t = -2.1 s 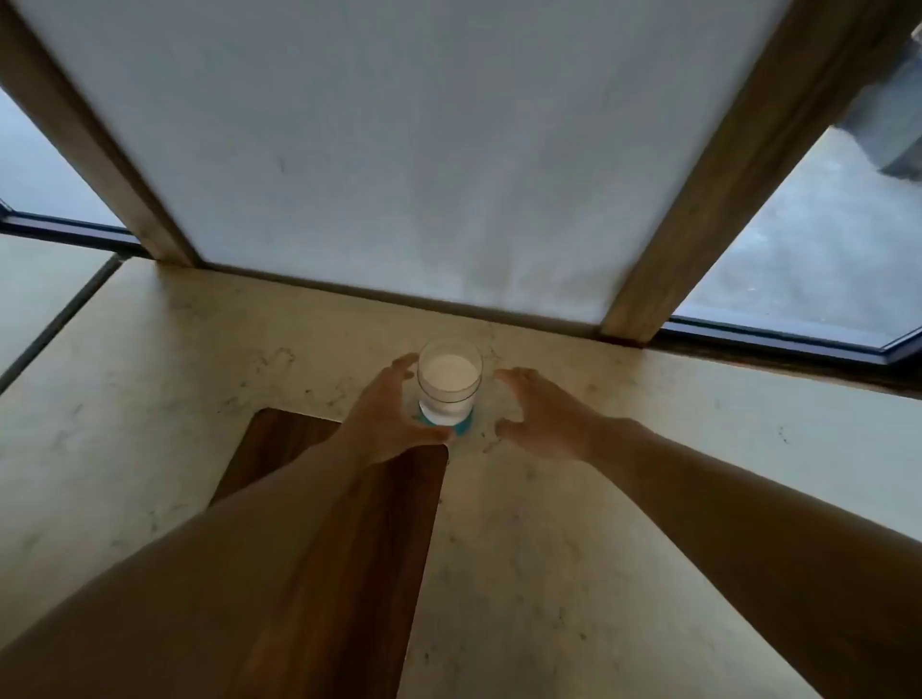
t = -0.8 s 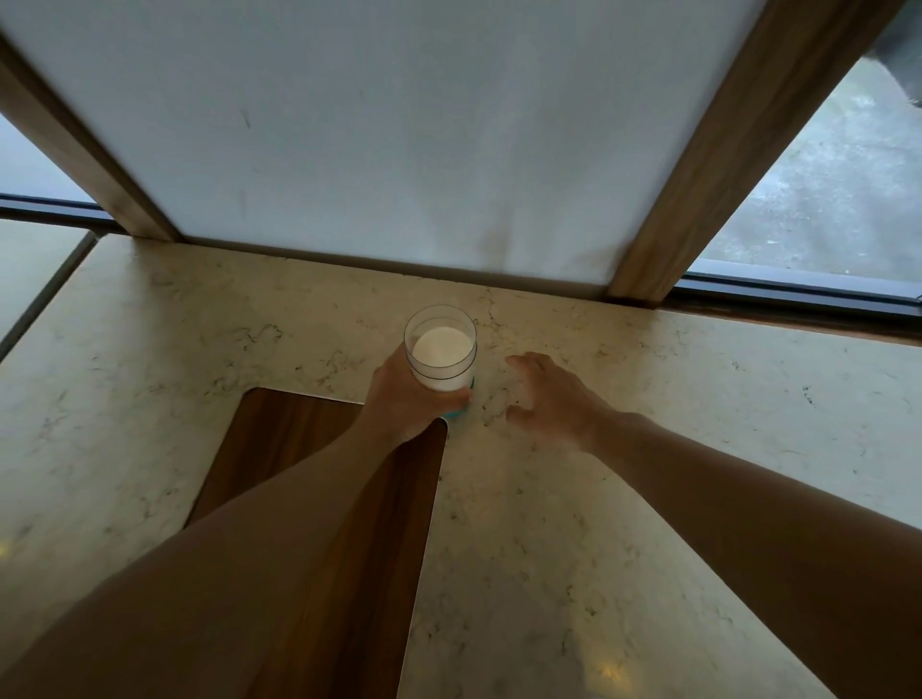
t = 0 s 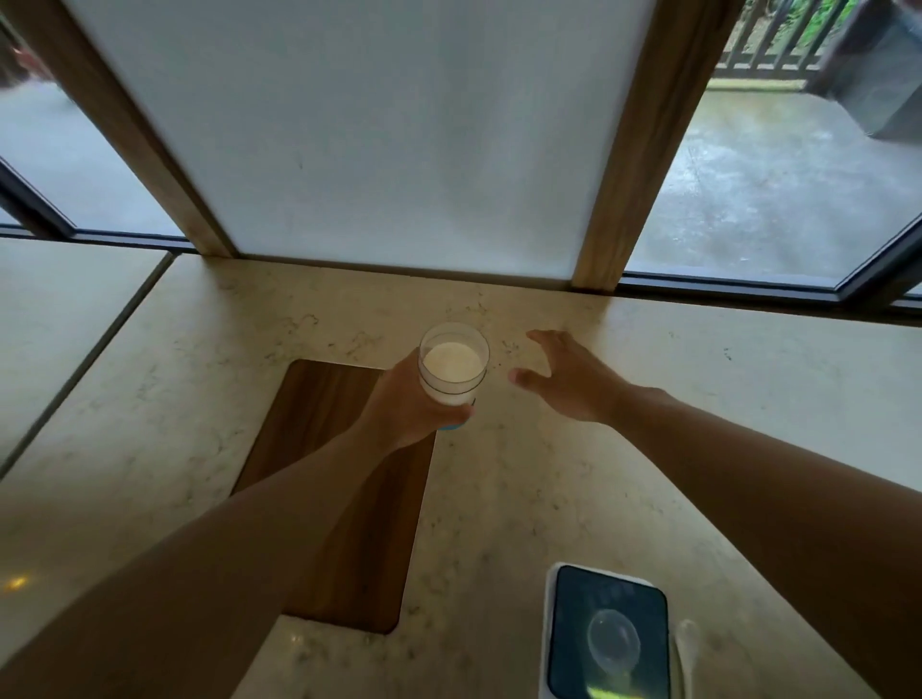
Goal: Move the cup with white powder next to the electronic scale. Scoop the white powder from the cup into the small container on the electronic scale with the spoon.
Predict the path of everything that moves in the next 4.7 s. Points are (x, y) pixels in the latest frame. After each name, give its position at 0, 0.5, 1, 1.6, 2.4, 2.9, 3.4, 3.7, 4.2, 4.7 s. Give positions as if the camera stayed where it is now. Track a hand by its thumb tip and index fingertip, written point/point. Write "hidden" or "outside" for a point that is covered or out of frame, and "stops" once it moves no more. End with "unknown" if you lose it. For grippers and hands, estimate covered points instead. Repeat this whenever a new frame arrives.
clear cup with blue base holding white powder: (452, 378) (477, 489) (501, 594) (509, 683) outside (522, 680) (527, 667) (525, 667) (528, 663) (532, 677)
white plastic spoon: (689, 663) (689, 663) (689, 663) (689, 663) (680, 657) (668, 587) (595, 611) (582, 631) (562, 646) (567, 662)
left hand: (472, 414)/(457, 354) (499, 537)/(483, 455) (525, 664)/(499, 567) outside/(504, 637) outside/(504, 677) outside/(516, 647) outside/(518, 637) outside/(519, 654) outside/(520, 638) outside/(524, 650)
right hand: (507, 371)/(530, 329) (543, 476)/(564, 419) (605, 582)/(618, 520) outside outside (716, 689)/(709, 695) outside outside outside (625, 698)/outside

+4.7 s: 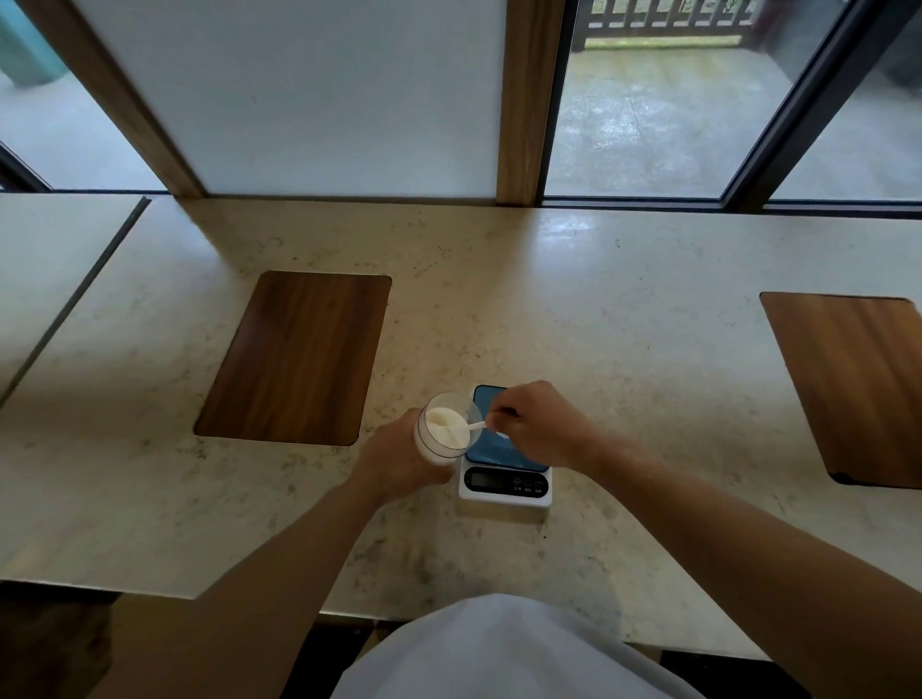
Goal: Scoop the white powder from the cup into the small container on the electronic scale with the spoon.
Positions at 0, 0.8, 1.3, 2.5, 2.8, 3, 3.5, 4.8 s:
white plastic spoon: (473, 427) (479, 424) (489, 405) (533, 427) (531, 422) (530, 423) (531, 420) (528, 412)
left hand: (455, 465)/(441, 419) (463, 467)/(446, 424) (467, 467)/(459, 435) (444, 473)/(431, 425) (443, 470)/(427, 423) (443, 468)/(424, 421) (446, 467)/(427, 420) (451, 470)/(435, 423)
right hand: (495, 411)/(493, 429) (518, 412)/(521, 433) (535, 393)/(530, 416) (572, 427)/(565, 444) (568, 420)/(562, 438) (567, 419)/(560, 435) (564, 413)/(559, 426) (553, 414)/(556, 427)

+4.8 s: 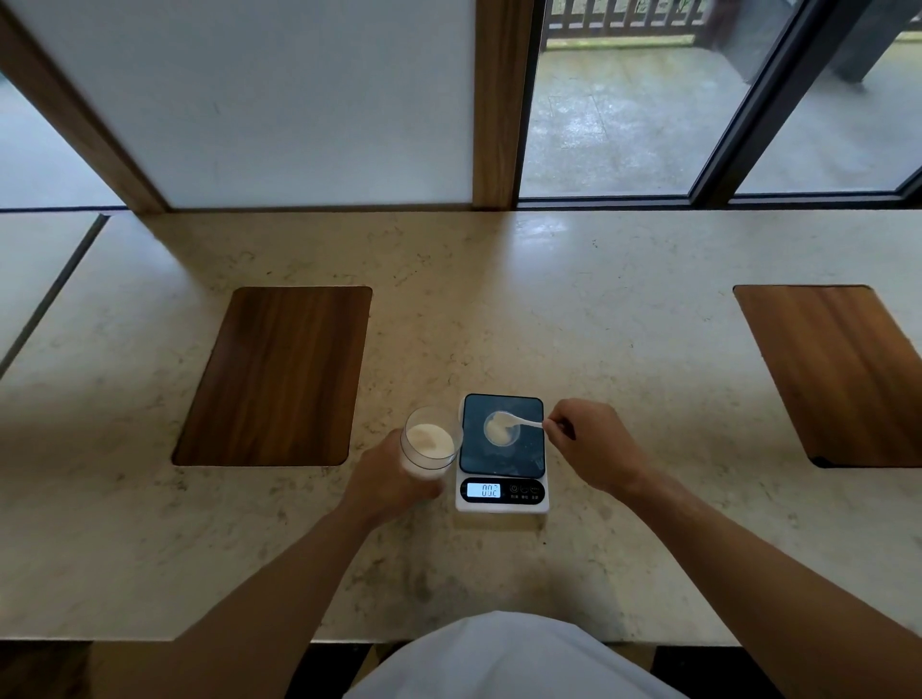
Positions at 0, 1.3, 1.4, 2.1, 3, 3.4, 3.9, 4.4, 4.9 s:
white plastic spoon: (523, 421) (460, 435) (460, 436) (461, 452) (468, 446) (475, 437) (505, 412) (523, 427) (527, 428)
left hand: (447, 485)/(428, 437) (446, 491)/(437, 450) (447, 492)/(436, 450) (453, 487)/(439, 450) (454, 484)/(447, 450) (453, 483)/(448, 453) (450, 482)/(437, 442) (442, 485)/(422, 440) (440, 483)/(419, 438)
right hand: (547, 421)/(551, 434) (488, 426)/(497, 438) (487, 429)/(496, 439) (483, 438)/(491, 458) (495, 431)/(494, 454) (506, 422)/(502, 436) (547, 403)/(541, 421) (560, 424)/(555, 441) (560, 420)/(555, 433)

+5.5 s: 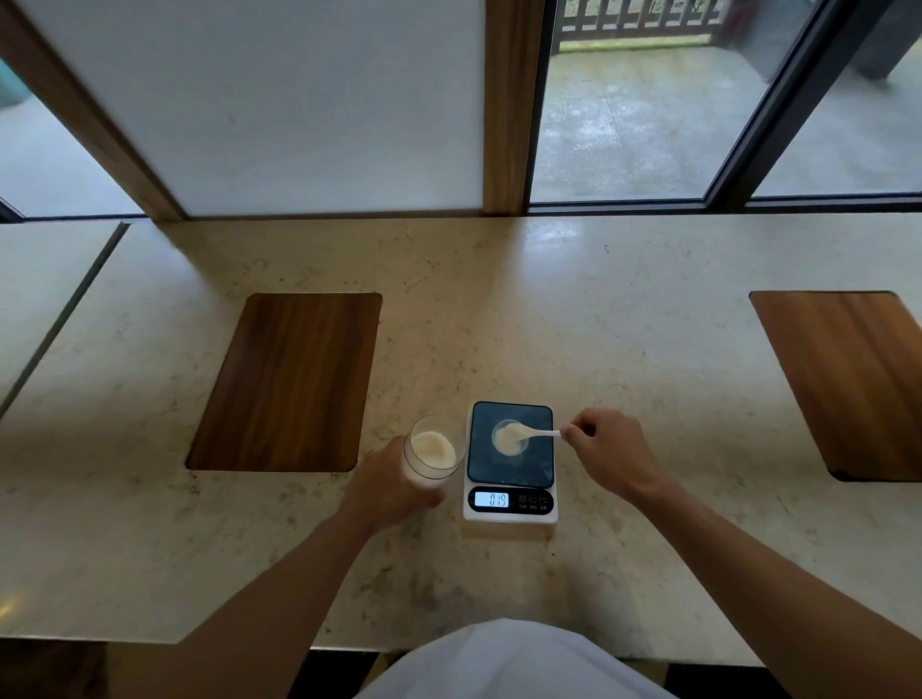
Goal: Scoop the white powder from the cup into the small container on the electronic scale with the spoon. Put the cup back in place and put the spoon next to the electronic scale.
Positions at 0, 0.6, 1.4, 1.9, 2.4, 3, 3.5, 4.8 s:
clear cup with blue base holding white powder: (432, 455) (434, 453) (416, 431) (400, 390) (381, 311) (372, 251) stops
white plastic spoon: (537, 432) (536, 428) (523, 406) (481, 368) (438, 311) (430, 275) (433, 270) (426, 278)
left hand: (448, 493)/(427, 446) (451, 491)/(430, 445) (440, 459)/(424, 429) (424, 414)/(408, 380) (403, 331)/(382, 295) (395, 264)/(365, 243) (395, 254)/(365, 237) (386, 269)/(347, 250)
right hand: (566, 424)/(565, 437) (563, 439)/(569, 446) (560, 426)/(546, 440) (507, 388)/(497, 398) (453, 330)/(450, 336) (438, 299)/(433, 298) (441, 292)/(437, 291) (432, 299)/(427, 303)

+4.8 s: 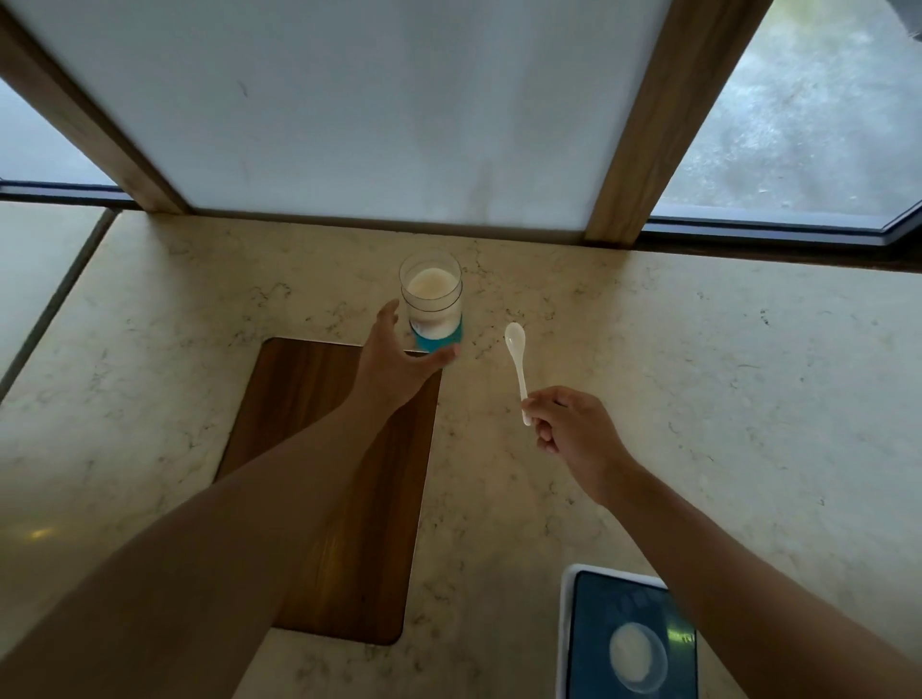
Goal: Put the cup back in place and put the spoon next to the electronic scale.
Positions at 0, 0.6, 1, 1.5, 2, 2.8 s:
white plastic spoon: (520, 372) (600, 501) (711, 620) outside outside outside
left hand: (458, 344)/(402, 300) (528, 525)/(463, 433) (571, 657)/(506, 533) outside/(528, 629) outside/(534, 655) outside/(547, 666)
right hand: (527, 409)/(520, 414) (612, 549)/(601, 552) (718, 673)/(703, 674) outside outside outside

